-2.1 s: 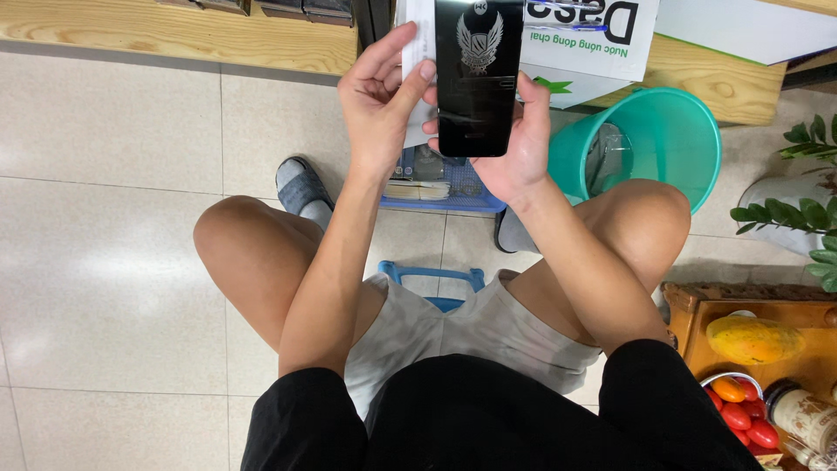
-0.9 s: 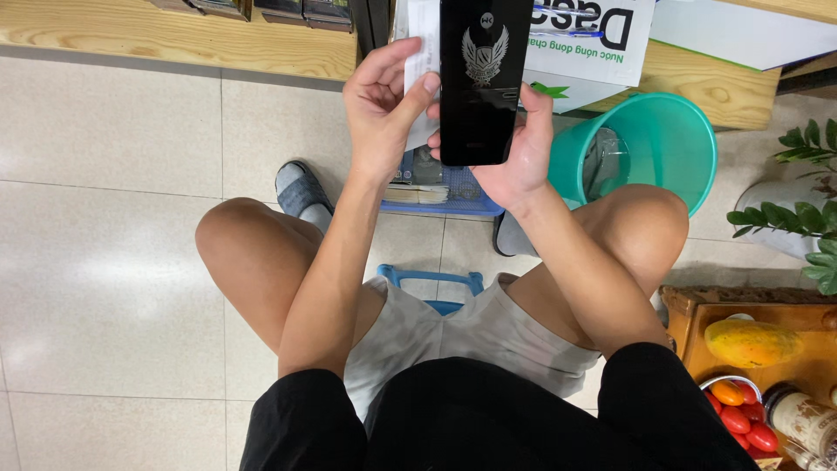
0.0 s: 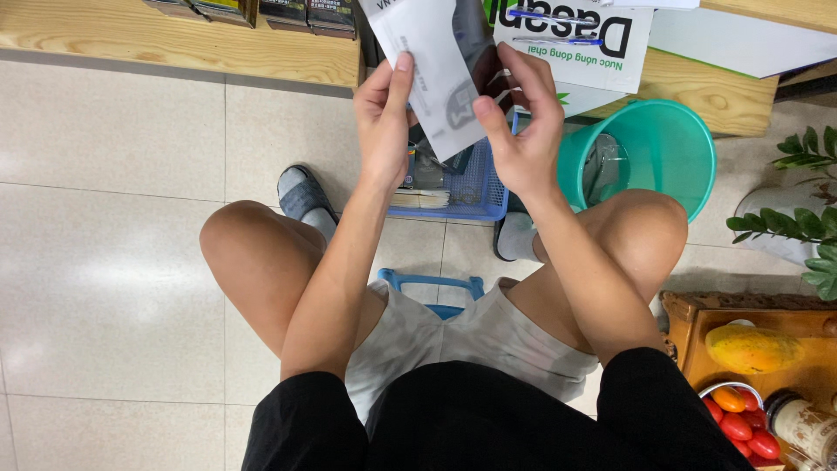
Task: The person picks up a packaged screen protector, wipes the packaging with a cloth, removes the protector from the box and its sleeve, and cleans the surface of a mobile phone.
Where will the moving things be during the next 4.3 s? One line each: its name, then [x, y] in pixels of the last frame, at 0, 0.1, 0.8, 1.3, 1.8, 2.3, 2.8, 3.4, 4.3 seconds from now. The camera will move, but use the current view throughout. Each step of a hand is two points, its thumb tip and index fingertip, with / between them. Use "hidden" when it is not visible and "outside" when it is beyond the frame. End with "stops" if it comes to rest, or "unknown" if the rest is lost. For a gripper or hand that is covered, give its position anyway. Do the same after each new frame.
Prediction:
black glass screen protector with wing logo: [484, 63] [480, 65] [458, 78] [460, 81] [479, 110] [464, 96] [465, 94] [541, 77] [471, 134]
white VN WEKOME protector sleeve: [432, 72] [430, 80] [433, 113] [428, 97] [433, 116] [423, 113] [422, 109] [440, 99] [407, 95]
left hand: [404, 60]/[423, 76] [410, 63]/[428, 80] [424, 71]/[435, 58] [431, 74]/[423, 92] [452, 90]/[454, 89] [435, 77]/[436, 87] [437, 79]/[438, 76] [424, 68]/[428, 66] [359, 51]/[364, 46]
right hand: [482, 98]/[501, 48] [469, 100]/[507, 47] [471, 105]/[499, 54] [506, 87]/[505, 76] [491, 102]/[523, 26] [501, 83]/[496, 61] [507, 87]/[498, 65] [545, 91]/[547, 38] [462, 161]/[450, 151]

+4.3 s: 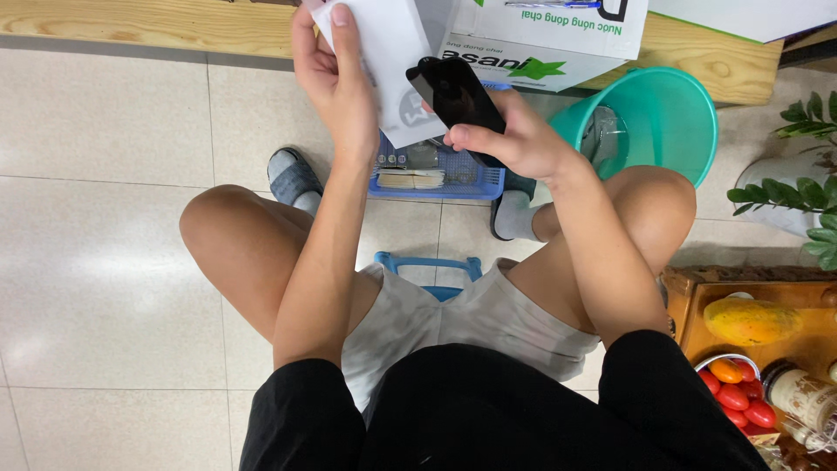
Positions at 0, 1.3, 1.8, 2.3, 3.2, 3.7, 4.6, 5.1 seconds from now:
black glass screen protector with wing logo: [460, 105] [559, 75] [592, 64] [590, 60] [536, 59] [540, 62] [471, 102] [453, 109]
white VN WEKOME protector sleeve: [390, 63] [380, 87] [431, 119] [453, 144] [472, 168] [470, 165] [456, 147] [446, 138]
left hand: [335, 15]/[342, 10] [330, 29]/[322, 78] [435, 71]/[428, 98] [473, 117]/[456, 137] [490, 139]/[476, 152] [486, 136]/[466, 155] [472, 106]/[468, 122] [464, 91]/[460, 109]
right hand: [451, 134]/[439, 124] [640, 46]/[502, 52] [687, 29]/[557, 25] [679, 31]/[558, 15] [603, 33]/[494, 21] [639, 17]/[526, 7] [527, 59]/[504, 47] [489, 83]/[470, 78]

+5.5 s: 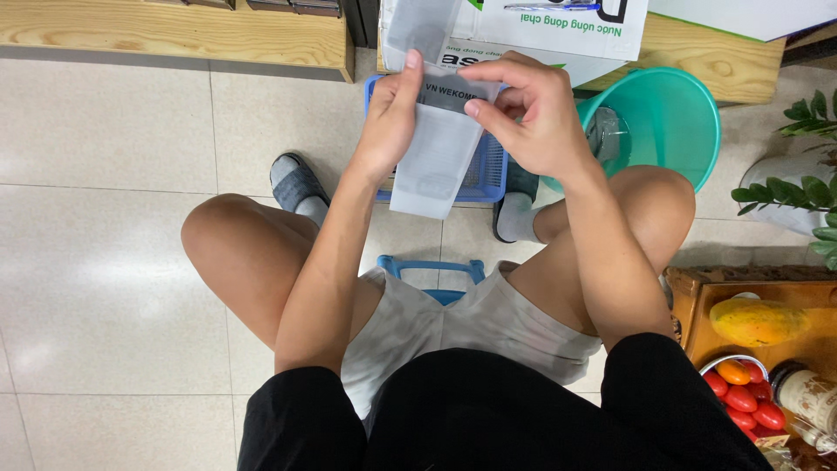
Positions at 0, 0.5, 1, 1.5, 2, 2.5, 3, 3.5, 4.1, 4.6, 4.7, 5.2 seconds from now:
black glass screen protector with wing logo: [445, 111] [467, 80] hidden hidden hidden hidden hidden hidden hidden hidden hidden hidden
white VN WEKOME protector sleeve: [441, 141] [458, 106] [421, 79] outside outside stops
white translucent protector sleeve: [422, 24] [422, 24] [422, 24] [422, 24] [422, 24] [422, 24] outside [358, 75] [387, 70] [453, 126] [460, 129] [481, 146]
black glass screen protector with wing logo: hidden hidden hidden hidden hidden hidden hidden hidden hidden [475, 72] [478, 82] [527, 75]
left hand: [416, 55]/[422, 109] [457, 103]/[465, 92] [378, 41]/[404, 54] [373, 46]/[381, 32] [392, 62]/[400, 52] [414, 68]/[420, 57] [392, 55]/[402, 46] [323, 32]/[416, 15] [340, 25]/[429, 10] [472, 124]/[482, 126] [478, 135]/[485, 140] [492, 150]/[510, 165]
right hand: [468, 103]/[461, 77] [495, 67]/[497, 33] [454, 109]/[461, 55] [505, 5]/[500, 31] outside outside [427, 45]/[410, 14] [422, 151]/[405, 129] [426, 144]/[434, 140] [511, 60]/[497, 38] [492, 76]/[484, 54] [580, 13]/[569, 19]

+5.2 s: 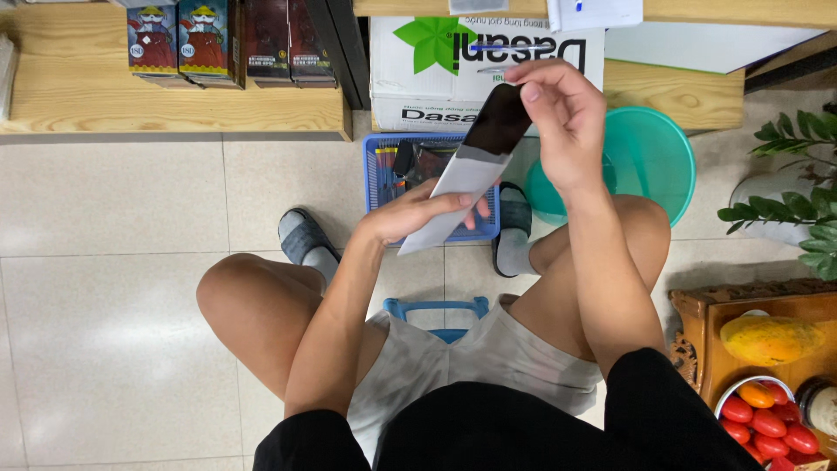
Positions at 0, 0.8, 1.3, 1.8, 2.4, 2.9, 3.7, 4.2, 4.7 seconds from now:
white translucent protector sleeve: [452, 199] [456, 220] [410, 139] [385, 107] [373, 103] [365, 103] [364, 101] [377, 103] [394, 117]
black glass screen protector with wing logo: [492, 133] [500, 109] [549, 82] [441, 129] [426, 126] [428, 125] [430, 125] [432, 106] [411, 112]
left hand: [471, 197]/[490, 208] [462, 216]/[470, 215] [409, 128]/[403, 115] [396, 107]/[404, 135] [386, 111]/[396, 132] [388, 112]/[392, 136] [389, 117]/[390, 143] [358, 105]/[384, 99] [407, 122]/[417, 111]
right hand: [528, 84]/[520, 88] [520, 153]/[485, 83] [603, 72]/[520, 38] [479, 112]/[426, 133] [462, 118]/[398, 142] [466, 118]/[399, 134] [465, 123]/[400, 137] [462, 126]/[429, 118] [422, 147]/[429, 103]

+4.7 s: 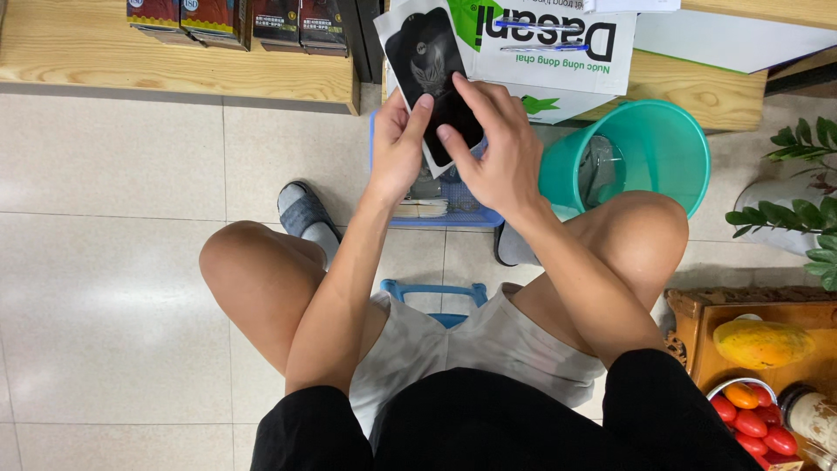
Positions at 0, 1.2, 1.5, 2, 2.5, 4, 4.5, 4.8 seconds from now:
white translucent protector sleeve: [416, 89] [414, 100] [414, 102] [415, 103] [412, 100] [425, 115] [424, 112] [413, 99]
black glass screen protector with wing logo: [434, 85] [431, 90] [429, 93] [430, 95] [429, 92] [537, 71] [532, 91] [494, 97]
left hand: [428, 97]/[439, 85] [421, 95]/[426, 77] [421, 97]/[431, 80] [421, 98]/[430, 82] [421, 97]/[426, 79] [419, 90]/[427, 97] [419, 90]/[421, 98] [398, 84]/[406, 92]
right hand: [443, 124]/[455, 76] [470, 114]/[473, 82] [468, 115]/[470, 82] [471, 117]/[467, 85] [470, 117]/[469, 88] [539, 101]/[516, 58] [509, 121]/[478, 109] [461, 148]/[456, 100]

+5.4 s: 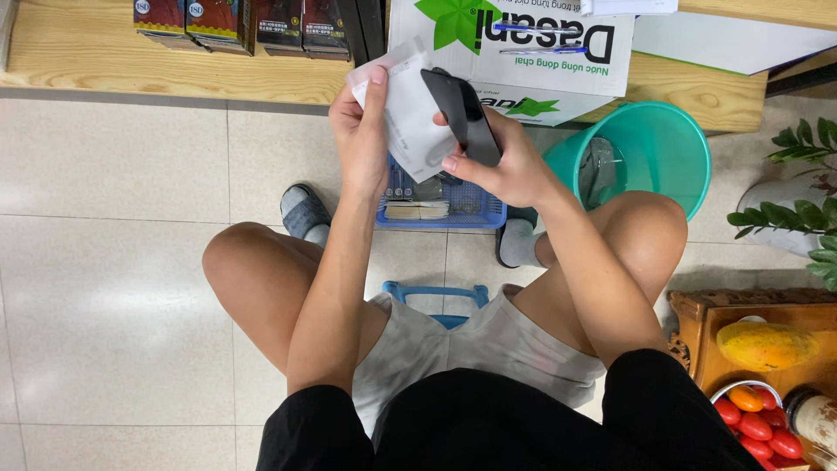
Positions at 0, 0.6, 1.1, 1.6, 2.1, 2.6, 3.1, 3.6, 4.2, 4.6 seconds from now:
white translucent protector sleeve: [409, 111] [460, 141] [465, 151] [469, 162] [475, 181] [470, 185] [465, 190] [445, 176] [440, 162] [438, 165]
black glass screen protector with wing logo: [463, 115] [581, 73] [571, 78] [549, 81] [521, 95] [510, 95] [479, 131] [456, 128] [453, 112] [456, 118]
left hand: [377, 72]/[394, 84] [465, 125]/[470, 121] [474, 138]/[479, 136] [481, 152]/[488, 151] [488, 167]/[492, 170] [475, 160]/[460, 174] [479, 161]/[457, 173] [455, 131]/[432, 152] [430, 106]/[443, 109] [432, 108]/[441, 110]
right hand: [446, 161]/[437, 123] [651, 77]/[529, 38] [639, 82]/[514, 50] [611, 84]/[491, 66] [582, 88]/[466, 87] [570, 93]/[472, 79] [522, 94]/[470, 80] [460, 146]/[446, 102] [453, 148]/[454, 99] [452, 149]/[453, 114]

